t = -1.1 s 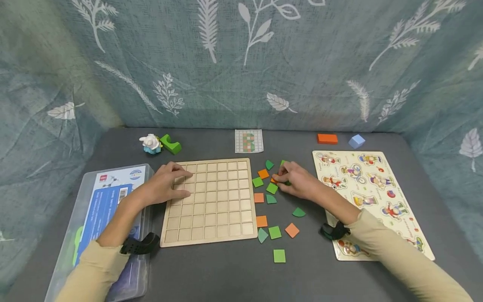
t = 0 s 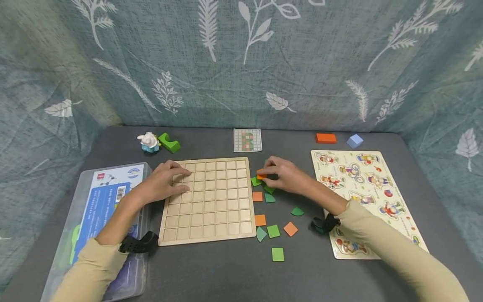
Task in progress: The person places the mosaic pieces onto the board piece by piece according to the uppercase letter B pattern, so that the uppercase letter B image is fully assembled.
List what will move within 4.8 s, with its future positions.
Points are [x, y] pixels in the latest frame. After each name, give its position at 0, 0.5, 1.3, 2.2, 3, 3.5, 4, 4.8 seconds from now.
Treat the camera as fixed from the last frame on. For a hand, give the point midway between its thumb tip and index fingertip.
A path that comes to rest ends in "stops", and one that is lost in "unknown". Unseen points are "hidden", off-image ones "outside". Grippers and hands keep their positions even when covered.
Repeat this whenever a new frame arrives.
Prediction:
orange square tile: [261, 176] [237, 175] [198, 177] stops
right hand: [251, 176] [227, 173] [190, 176] [199, 176] [292, 191] [291, 190] [281, 190] [281, 190]

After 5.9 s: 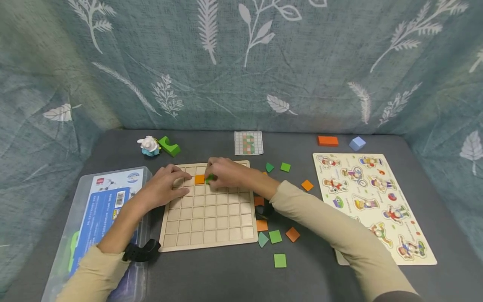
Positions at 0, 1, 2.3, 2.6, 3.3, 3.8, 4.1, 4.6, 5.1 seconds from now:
dark green quarter-circle tile: [300, 215] [300, 215] [300, 215] [300, 215] [297, 216] [297, 211] [277, 196] [232, 182] [219, 183]
right hand: [200, 181] [229, 184] [286, 216] [286, 217] [283, 218] [283, 210] [267, 194] [221, 179] [207, 179]

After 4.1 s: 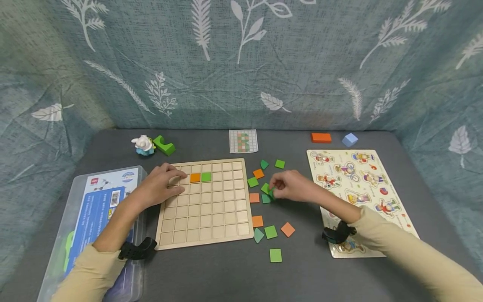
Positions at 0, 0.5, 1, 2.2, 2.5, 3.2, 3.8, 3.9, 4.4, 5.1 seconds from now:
dark green quarter-circle tile: [272, 193] [227, 180] [214, 181] [216, 178] stops
light green square tile: [280, 164] [280, 164] [280, 164] [280, 164] [280, 164] [280, 164] [280, 164] [280, 164] [280, 163] [208, 183]
right hand: [262, 191] [216, 177] [202, 178] [204, 179] [216, 171] [272, 162] [271, 166] [271, 166] [271, 165] [203, 183]

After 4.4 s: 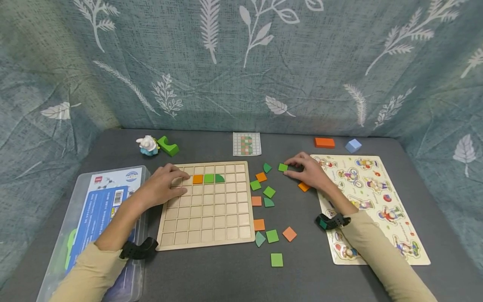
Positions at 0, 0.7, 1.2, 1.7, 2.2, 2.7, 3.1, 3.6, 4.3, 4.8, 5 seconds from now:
light green square tile: [283, 167] [212, 185] [197, 188] stops
orange square tile: [261, 176] [261, 176] [261, 176] [261, 176] [261, 176] [261, 176] [261, 176] [261, 175] [261, 176] [259, 172] [248, 173]
right hand: [274, 169] [206, 185] [192, 189] [187, 191] [189, 191] [227, 179] [251, 177] [252, 181] [253, 180] [250, 175] [239, 177]

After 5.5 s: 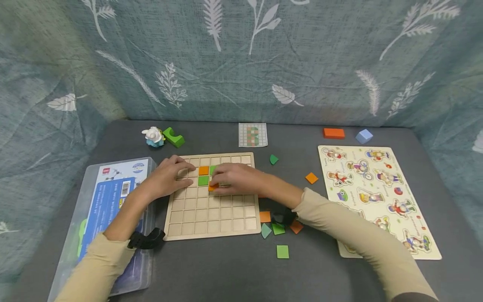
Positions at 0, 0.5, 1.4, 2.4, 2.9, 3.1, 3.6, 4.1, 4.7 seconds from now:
orange square tile: [213, 188] [201, 192] stops
dark green quarter-circle tile: [273, 159] [273, 159] [273, 159] [273, 159] [273, 159] [274, 160] [274, 158] [246, 168] [221, 190]
right hand: [205, 190] [193, 195] [194, 196] [258, 159] [259, 161] [260, 161] [261, 162] [234, 170] [211, 192]

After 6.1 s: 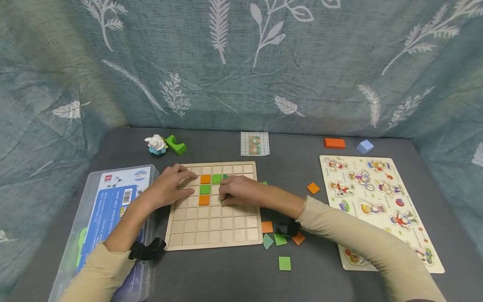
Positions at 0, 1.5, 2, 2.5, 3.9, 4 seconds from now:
right hand: [215, 203] [230, 197] [284, 186] [299, 188] stops

